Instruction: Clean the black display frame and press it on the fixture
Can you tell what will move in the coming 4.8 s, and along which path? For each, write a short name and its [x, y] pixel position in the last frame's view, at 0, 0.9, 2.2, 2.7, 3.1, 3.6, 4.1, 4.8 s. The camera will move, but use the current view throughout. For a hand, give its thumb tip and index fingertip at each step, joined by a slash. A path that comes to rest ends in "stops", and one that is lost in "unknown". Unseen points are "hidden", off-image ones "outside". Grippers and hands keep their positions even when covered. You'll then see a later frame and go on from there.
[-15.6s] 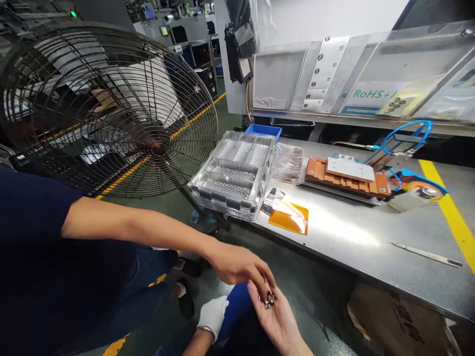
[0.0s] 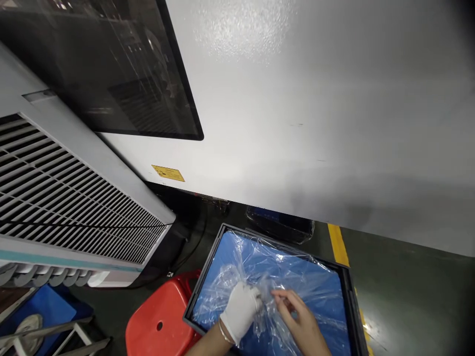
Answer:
left hand: [262, 303]/[257, 301] [261, 300]/[260, 297] [267, 297]/[268, 304] [271, 298]/[268, 291] [261, 287]/[267, 294] [256, 288]/[258, 289] [257, 312]/[257, 319] [249, 325]/[253, 326]
right hand: [274, 297]/[265, 294] [268, 287]/[281, 309] [259, 321]/[255, 322] [257, 294]/[254, 287] unknown

